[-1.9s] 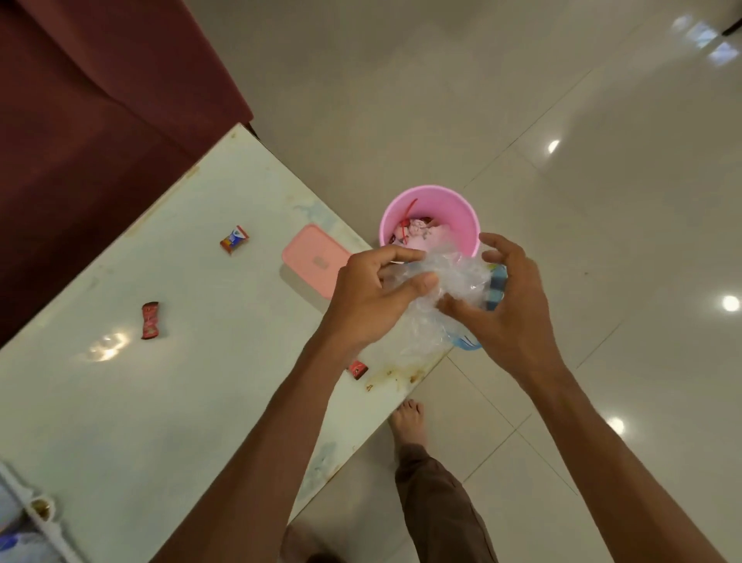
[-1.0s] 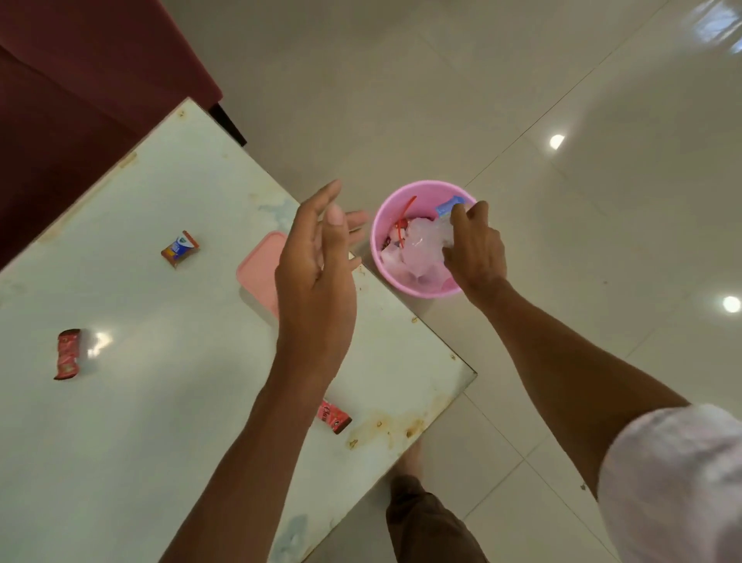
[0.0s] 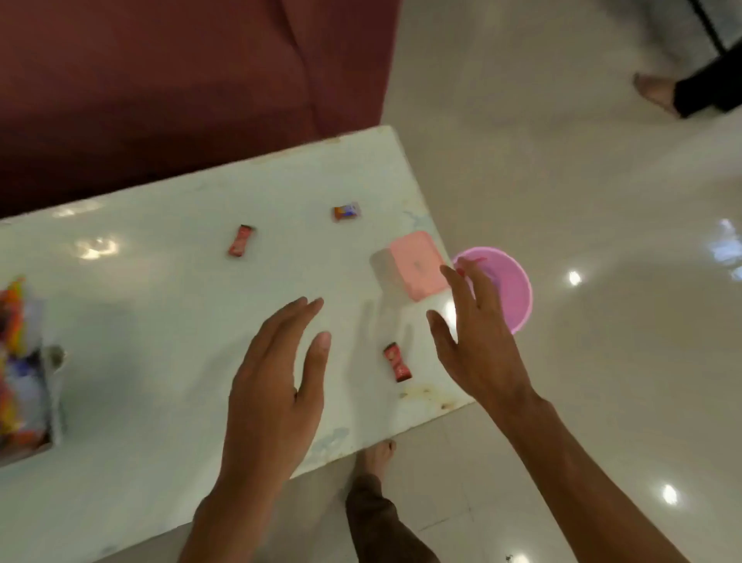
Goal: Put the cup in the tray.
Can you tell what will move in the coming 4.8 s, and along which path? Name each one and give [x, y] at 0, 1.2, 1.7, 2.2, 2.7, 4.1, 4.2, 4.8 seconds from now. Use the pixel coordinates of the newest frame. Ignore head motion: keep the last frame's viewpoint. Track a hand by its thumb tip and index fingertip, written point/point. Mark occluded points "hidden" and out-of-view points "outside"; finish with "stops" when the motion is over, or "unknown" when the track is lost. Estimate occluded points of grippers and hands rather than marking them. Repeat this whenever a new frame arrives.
left hand: [327, 332]/[325, 303] outside outside outside outside outside outside outside
right hand: [434, 312]/[448, 268] outside outside outside outside outside outside outside

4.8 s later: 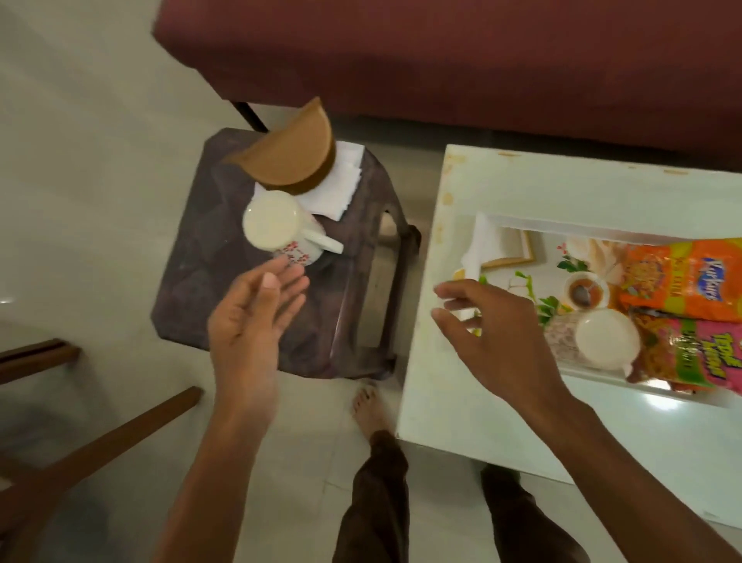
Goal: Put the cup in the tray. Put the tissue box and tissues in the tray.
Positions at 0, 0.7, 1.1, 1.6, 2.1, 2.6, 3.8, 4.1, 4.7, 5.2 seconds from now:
white mug with red flowers: [282, 228] [288, 228] [299, 222] [489, 216] [611, 248] [607, 259] [599, 267] stops
brown semicircular tissue holder: [288, 152] [288, 152] [288, 152] [288, 152] [288, 152] [288, 152] [288, 152] [288, 152] [309, 145] [306, 142]
left hand: [272, 277]/[287, 263] [237, 216]/[251, 205] [249, 206]/[264, 196] [464, 203]/[462, 181] [603, 239]/[587, 241] [612, 257]/[589, 243] [494, 285]/[490, 279] [322, 255]/[324, 244] [300, 176]/[285, 117] [298, 181]/[282, 118]
right hand: [434, 308]/[436, 289] [313, 247]/[318, 232] [325, 245]/[330, 229] [532, 249]/[528, 240] [667, 255]/[655, 247] [647, 246]/[630, 239] [658, 214]/[647, 200] [519, 176]/[511, 167] [329, 181]/[338, 158] [313, 183]/[316, 144]

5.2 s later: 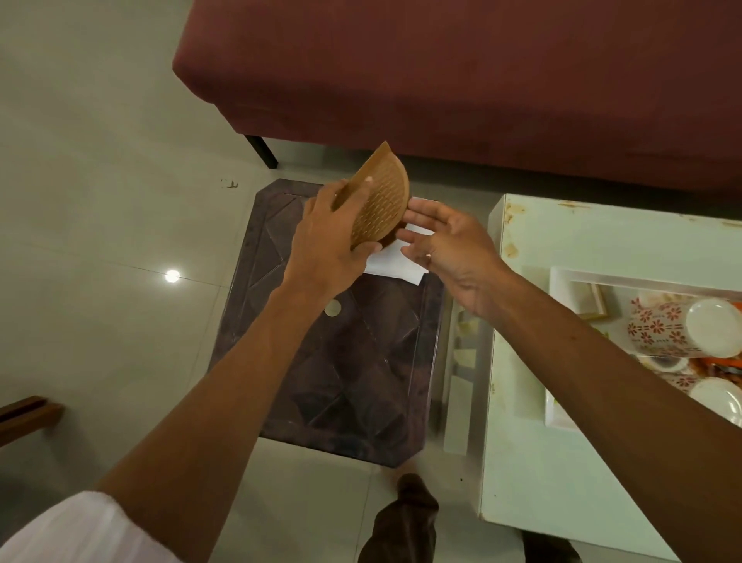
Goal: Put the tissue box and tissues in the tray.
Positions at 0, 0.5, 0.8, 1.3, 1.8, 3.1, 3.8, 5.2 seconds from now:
brown semicircular tissue holder: [377, 197] [486, 276] [588, 331] [629, 352] [596, 351] stops
stack of white tissues: [394, 260] [394, 260] [394, 260] [394, 260] [394, 260] [394, 260] [381, 232] [629, 359]
left hand: [381, 245]/[365, 178] [502, 295]/[475, 251] [579, 326]/[581, 311] [639, 323]/[639, 322] [590, 312]/[611, 319] [314, 246]/[308, 243] [349, 215]/[335, 215] [706, 318]/[621, 273]
right hand: [406, 250]/[406, 206] [587, 266]/[534, 254] [717, 341]/[642, 311] [721, 352]/[687, 337] [678, 338]/[631, 333] [459, 249]/[469, 232] [411, 235]/[431, 225] [636, 391]/[651, 360]

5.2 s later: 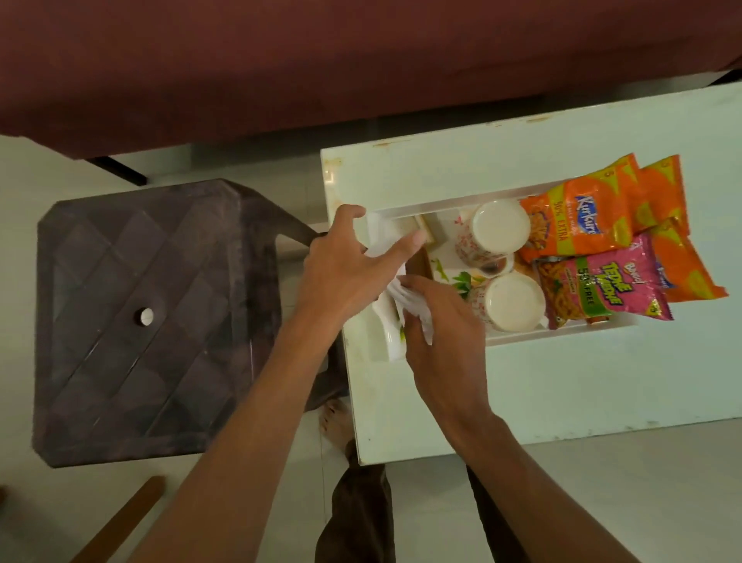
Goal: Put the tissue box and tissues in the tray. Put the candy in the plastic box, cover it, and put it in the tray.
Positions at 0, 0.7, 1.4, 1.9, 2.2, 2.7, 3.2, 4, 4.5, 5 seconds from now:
stack of white tissues: [397, 284] [427, 277] [418, 273] stops
white printed serving tray: [493, 269] [493, 269] [493, 269] [493, 269] [493, 269] [493, 269] [491, 271] [507, 265] [607, 262] [677, 257]
left hand: [421, 228]/[370, 204] [414, 237]/[405, 215] [394, 232]/[379, 231] [381, 324]/[379, 326] [374, 342]/[374, 340] [373, 280]/[368, 279] [383, 278]/[373, 277] [393, 269]/[385, 263] [471, 254]/[463, 248] [558, 249]/[543, 242]
right hand: [399, 313]/[405, 281] [430, 303]/[441, 288] [428, 318]/[441, 298] [741, 292]/outside outside [644, 248]/[625, 247] [637, 245]/[628, 245] [661, 246]/[645, 245] outside outside

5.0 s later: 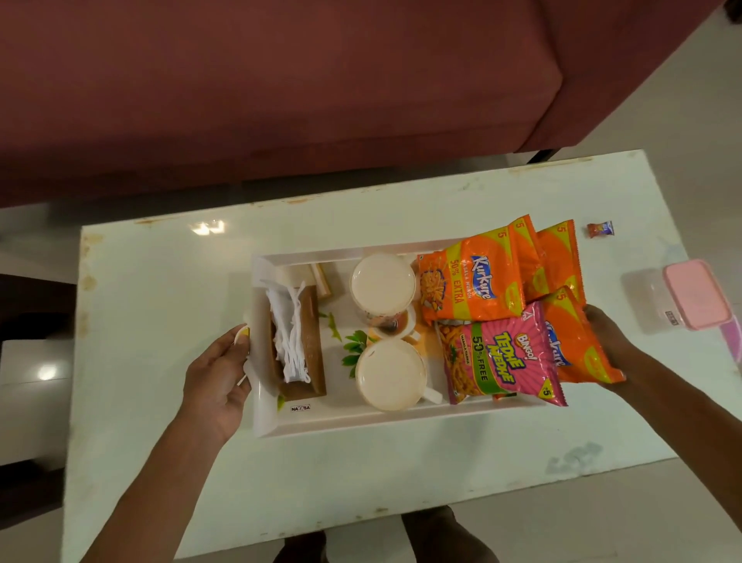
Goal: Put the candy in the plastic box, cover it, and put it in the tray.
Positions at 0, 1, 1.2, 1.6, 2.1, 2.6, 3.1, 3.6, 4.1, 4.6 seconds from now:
white printed serving tray: [394, 337] [414, 339] [414, 341] [410, 338] [403, 338] stops
clear plastic box: [675, 298] [675, 298] [675, 298] [675, 298] [675, 298] [654, 297] [689, 300] [726, 342] [649, 354] [619, 396]
pink plastic lid: [697, 294] [697, 294] [697, 294] [697, 294] [697, 294] [686, 293] [726, 294] outside outside [666, 300]
left hand: [250, 337]/[252, 326] [285, 344]/[284, 333] [287, 344]/[285, 335] [283, 343]/[279, 337] [368, 376]/[376, 363] outside/[739, 374] [722, 336]/[702, 327] [737, 301]/outside [652, 312]/[682, 308] [621, 360]/[646, 343]
right hand: [543, 310]/[529, 310] [529, 318]/[491, 327] unknown

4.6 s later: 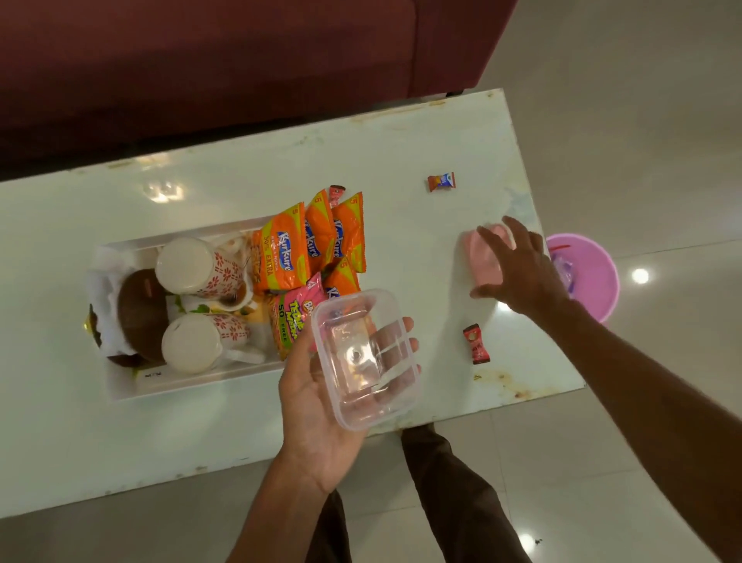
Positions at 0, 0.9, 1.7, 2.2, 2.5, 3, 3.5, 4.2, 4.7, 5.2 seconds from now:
clear plastic box: [366, 358] [389, 331] [344, 290] [338, 272] [314, 294] [309, 312] [364, 298] [420, 333] [410, 324] [424, 326]
pink plastic lid: [487, 255] [482, 257] [482, 257] [482, 257] [482, 257] [482, 257] [482, 257] [493, 255] [467, 296] [431, 318]
red wrapped candy: [477, 344] [388, 340] [355, 312] [355, 312] [355, 312] [355, 312] [355, 312] [355, 312] [355, 312] hidden
orange and blue wrapped candy: [441, 181] [441, 181] [434, 170] [307, 295] [307, 295] [307, 295] [307, 295] [307, 295] [307, 295] hidden
red wrapped candy: [335, 195] [335, 195] [335, 195] [335, 195] [335, 195] [377, 146] [418, 334] [418, 334] [418, 334] hidden
left hand: [318, 325]/[375, 305] [350, 296]/[396, 291] [295, 257]/[349, 239] [287, 234]/[337, 223] [259, 262]/[310, 239] [249, 281]/[298, 263] [312, 269]/[361, 255] [371, 298]/[413, 283] [377, 292]/[410, 276] [379, 295]/[412, 291]
right hand: [472, 294]/[484, 233] [381, 353]/[395, 325] [424, 166]/[432, 158] [368, 130]/[368, 131] [342, 194]/[327, 179] [370, 157]/[378, 158] [338, 325]/[361, 301] [467, 270]/[516, 248] [443, 327]/[498, 254] [394, 352]/[459, 283]

